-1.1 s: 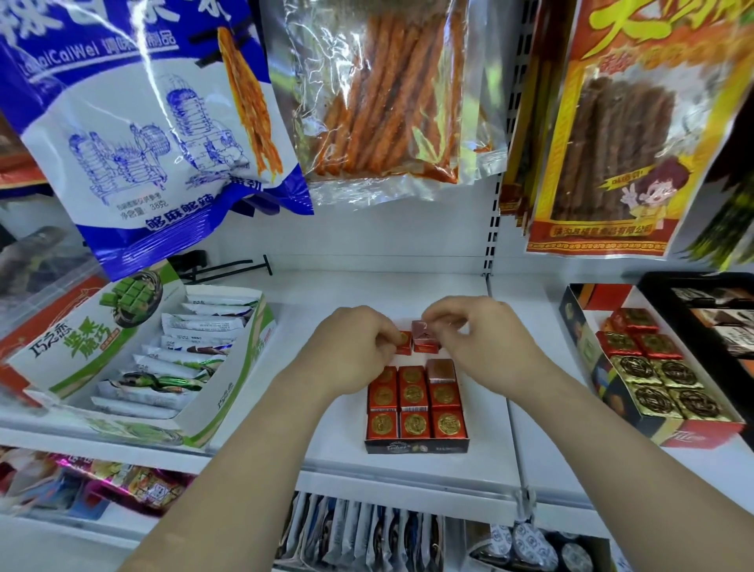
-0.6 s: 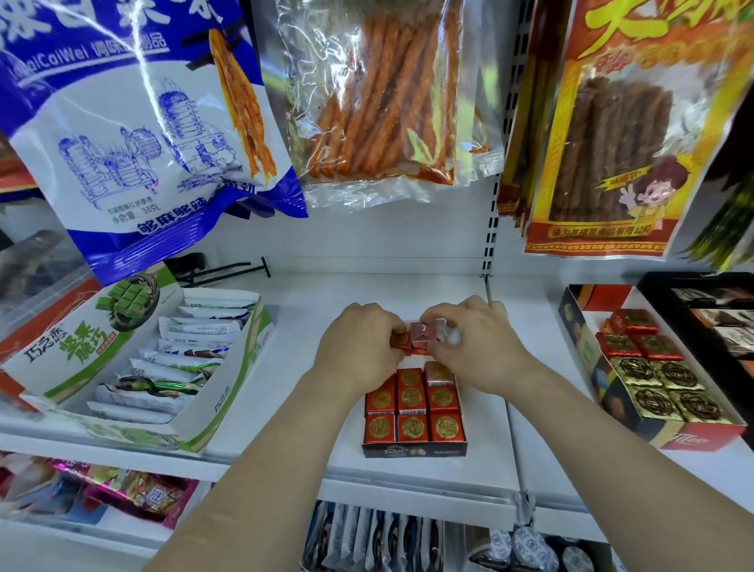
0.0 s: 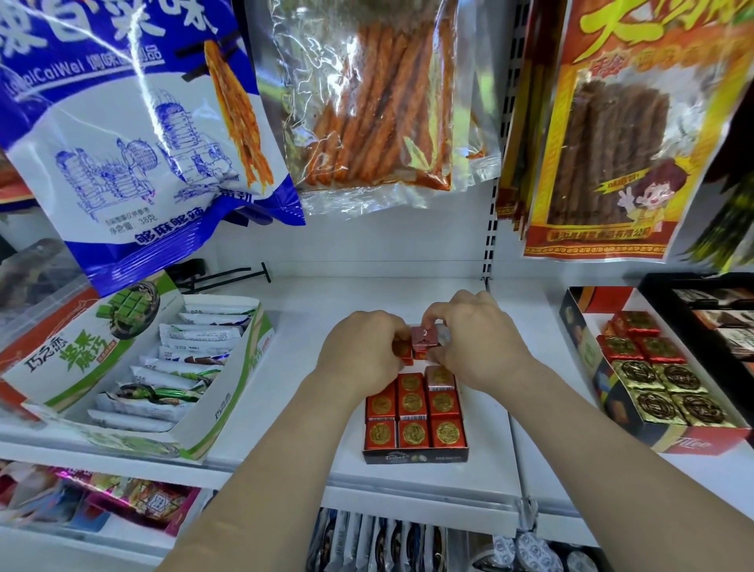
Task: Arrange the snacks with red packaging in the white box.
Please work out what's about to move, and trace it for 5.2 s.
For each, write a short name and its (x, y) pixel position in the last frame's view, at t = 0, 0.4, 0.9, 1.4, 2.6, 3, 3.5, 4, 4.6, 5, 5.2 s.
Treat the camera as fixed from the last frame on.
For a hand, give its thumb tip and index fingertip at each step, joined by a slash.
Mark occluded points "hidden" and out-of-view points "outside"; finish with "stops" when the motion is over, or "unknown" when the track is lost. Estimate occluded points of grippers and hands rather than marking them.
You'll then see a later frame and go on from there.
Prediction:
red cube candy with gold seal: (402, 347) (401, 352) (410, 374) stops
red cube candy with gold seal: (425, 337) (423, 335) (436, 318) (448, 325) (462, 326) (454, 329) (431, 357) (433, 360) (434, 360) (435, 360) (438, 369)
red cube candy with gold seal: (422, 353) (422, 353) (422, 353) (422, 353) (435, 346) (429, 340) (387, 355) (383, 369) (384, 377) stops
left hand: (406, 353)/(417, 334) (411, 361)/(408, 336) (414, 364)/(420, 356) (410, 339)/(421, 330) (440, 346)/(433, 340) (434, 346)/(417, 343) (394, 365)/(395, 349) (390, 378)/(397, 356) (393, 373)/(405, 361) (395, 441)/(390, 337) (408, 479)/(391, 340)
right hand: (425, 343)/(421, 319) (420, 332)/(418, 317) (434, 308)/(432, 322) (448, 307)/(448, 302) (467, 314)/(461, 315) (458, 325)/(457, 316) (428, 345)/(421, 342) (428, 336)/(418, 338) (409, 369)/(399, 364) (444, 356)/(437, 345) (433, 380)/(422, 359)

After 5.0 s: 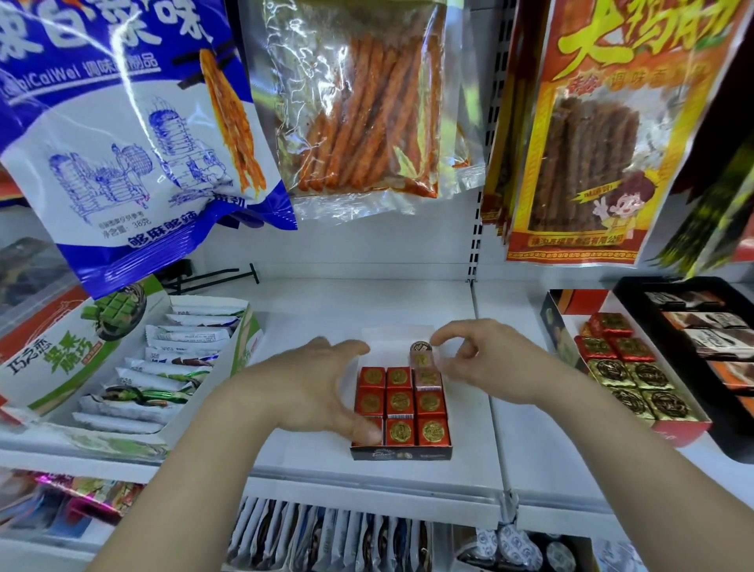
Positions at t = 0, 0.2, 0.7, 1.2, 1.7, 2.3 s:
white display box of red candies: (399, 401) (399, 401) (399, 401) (409, 402) (424, 399) (484, 380)
red cube candy with gold seal: (398, 377) (398, 377) (398, 377) (408, 376) (421, 376) (476, 357)
red cube candy with gold seal: (422, 360) (424, 369) (432, 363) (440, 362) (449, 361) (499, 345)
red cube candy with gold seal: (372, 377) (372, 377) (372, 377) (385, 375) (400, 377) (460, 360)
left hand: (383, 438)/(378, 338) (395, 475)/(379, 341) (396, 461)/(392, 353) (400, 459)/(397, 364) (424, 452)/(411, 363) (480, 422)/(460, 372)
right hand: (431, 356)/(424, 345) (420, 379)/(409, 359) (414, 353)/(412, 350) (420, 337)/(411, 357) (446, 392)/(446, 344) (501, 381)/(502, 340)

